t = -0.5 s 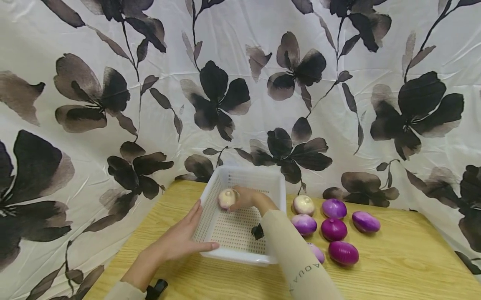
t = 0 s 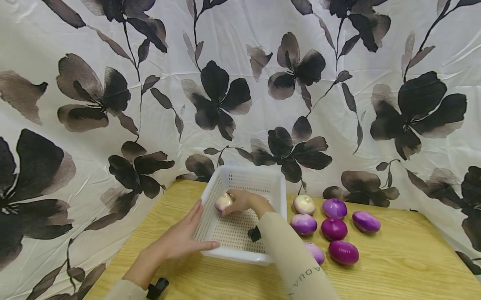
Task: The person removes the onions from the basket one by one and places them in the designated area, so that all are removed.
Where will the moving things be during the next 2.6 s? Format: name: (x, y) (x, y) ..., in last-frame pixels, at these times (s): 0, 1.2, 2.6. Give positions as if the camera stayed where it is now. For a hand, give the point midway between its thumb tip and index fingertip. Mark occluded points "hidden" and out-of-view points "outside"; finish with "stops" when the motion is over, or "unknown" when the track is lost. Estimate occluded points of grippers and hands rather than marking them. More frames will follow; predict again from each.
pale white onion with purple tinge: (224, 203) (260, 198) (367, 229)
right hand: (217, 205) (251, 198) (354, 226)

